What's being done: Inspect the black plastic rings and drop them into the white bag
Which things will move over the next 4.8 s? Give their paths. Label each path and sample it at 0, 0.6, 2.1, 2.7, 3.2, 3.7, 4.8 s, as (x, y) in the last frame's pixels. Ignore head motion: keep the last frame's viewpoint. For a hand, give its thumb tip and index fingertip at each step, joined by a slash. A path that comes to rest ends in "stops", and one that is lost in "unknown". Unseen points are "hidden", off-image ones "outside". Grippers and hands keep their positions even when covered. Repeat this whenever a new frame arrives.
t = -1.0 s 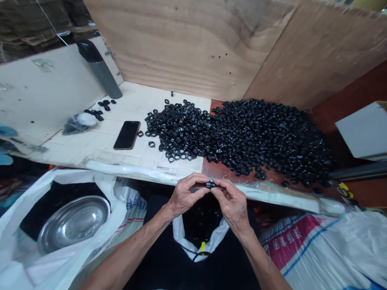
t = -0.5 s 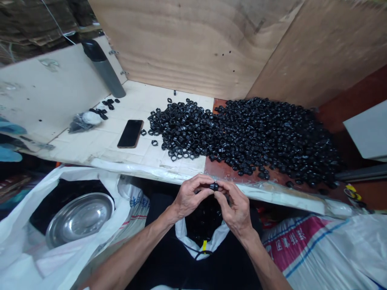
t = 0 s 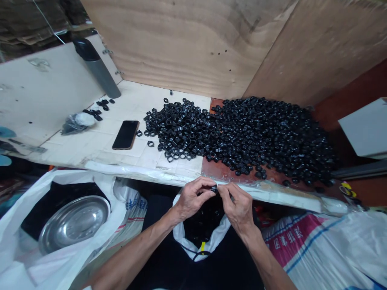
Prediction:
left hand: (215, 193)/(215, 186) (212, 191)/(214, 185) (187, 163)/(176, 151) (210, 178)/(209, 175) (214, 174)/(219, 174) (217, 182)/(218, 179) (212, 185)/(211, 175)
right hand: (221, 189)/(217, 190) (218, 192)/(217, 195) (238, 176)/(245, 169) (232, 176)/(232, 173) (227, 180)/(228, 174) (221, 182)/(221, 175) (221, 185)/(224, 174)

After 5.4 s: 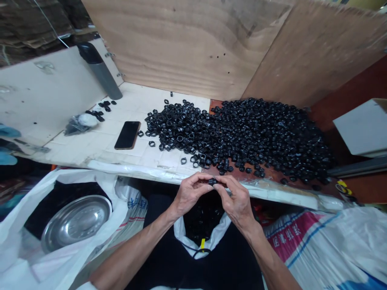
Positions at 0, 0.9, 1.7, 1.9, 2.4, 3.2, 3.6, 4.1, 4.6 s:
black plastic ring: (212, 182) (212, 184) (212, 188) (210, 188) (213, 192) (214, 191) (212, 192) (213, 196) hidden
left hand: (212, 187)/(212, 179) (212, 189)/(212, 182) (210, 191)/(213, 184) (210, 191)/(211, 185) (210, 195)/(212, 187) (212, 195)/(214, 189) (211, 196)/(213, 190) (209, 201)/(215, 194) (208, 186)/(209, 178)
right hand: (218, 184)/(214, 181) (216, 187)/(214, 189) (215, 187)/(214, 188) (215, 190)/(212, 187) (217, 189)/(215, 189) (217, 195)/(216, 193) (216, 194)/(215, 196) (215, 194)/(218, 201) (224, 183)/(225, 185)

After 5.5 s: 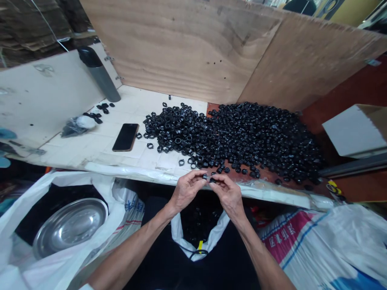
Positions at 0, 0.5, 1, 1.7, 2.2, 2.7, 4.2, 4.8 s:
black plastic ring: (204, 177) (202, 182) (203, 184) (207, 187) (210, 189) (211, 188) (208, 199) hidden
left hand: (206, 180)/(206, 173) (202, 186)/(201, 177) (203, 188)/(203, 180) (207, 192)/(208, 184) (210, 194)/(212, 188) (210, 192)/(212, 186) (204, 203)/(209, 197) (195, 171)/(196, 170)
right hand: (212, 183)/(213, 178) (211, 188)/(215, 181) (214, 190)/(213, 182) (213, 191)/(212, 187) (212, 189)/(214, 195) (215, 193)/(216, 201) (211, 196)/(212, 202) (215, 177)/(211, 175)

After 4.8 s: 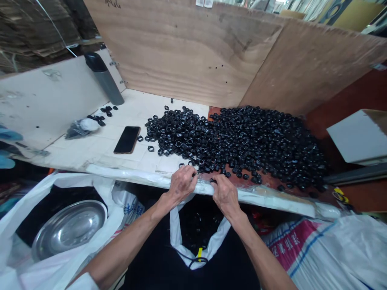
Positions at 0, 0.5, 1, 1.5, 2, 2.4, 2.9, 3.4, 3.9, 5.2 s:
black plastic ring: (213, 180) (204, 183) (206, 189) (208, 193) (208, 193) (207, 193) (206, 195) (207, 203) (208, 200) hidden
left hand: (196, 176)/(196, 174) (203, 189)/(203, 179) (205, 195)/(206, 189) (208, 198)/(208, 192) (207, 199)/(208, 192) (206, 198)/(207, 193) (204, 201)/(206, 195) (207, 208)/(208, 202) (208, 205)/(208, 198) (190, 172)/(191, 168)
right hand: (215, 182)/(211, 180) (209, 186)/(207, 183) (210, 194)/(208, 189) (212, 192)/(214, 195) (213, 195)/(210, 190) (213, 197)/(209, 194) (209, 198)/(208, 195) (212, 201)/(209, 205) (213, 205)/(212, 210) (219, 177)/(220, 176)

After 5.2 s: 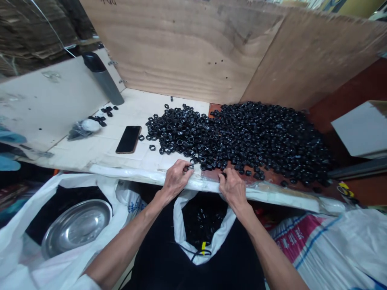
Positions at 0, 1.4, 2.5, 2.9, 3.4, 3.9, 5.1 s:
black plastic ring: (189, 167) (206, 186) (209, 188) (210, 192) hidden hidden hidden
black plastic ring: hidden hidden hidden hidden hidden (201, 170) (210, 192)
left hand: (192, 170)/(193, 166) (206, 191)/(208, 185) (208, 192)/(209, 187) (206, 197)/(210, 191) (206, 174)/(203, 166) (201, 174)/(205, 166) (208, 197)/(211, 190)
right hand: (222, 174)/(223, 173) (213, 189)/(208, 185) (214, 195)/(214, 197) (211, 193)/(212, 197) (228, 176)/(231, 170) (225, 179)/(225, 178) (215, 194)/(211, 191)

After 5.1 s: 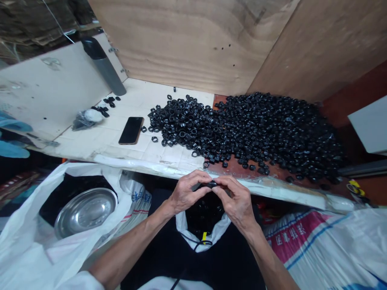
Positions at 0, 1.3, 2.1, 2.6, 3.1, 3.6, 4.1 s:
left hand: (210, 189)/(213, 183) (209, 192)/(212, 185) (210, 190)/(212, 183) (210, 192)/(213, 186) (209, 195)/(210, 189) (209, 173)/(204, 167) (206, 172)/(211, 165)
right hand: (217, 187)/(213, 183) (213, 189)/(211, 191) (214, 192)/(215, 200) (215, 191)/(214, 190) (212, 193)/(211, 192) (222, 168)/(227, 166) (220, 170)/(221, 170)

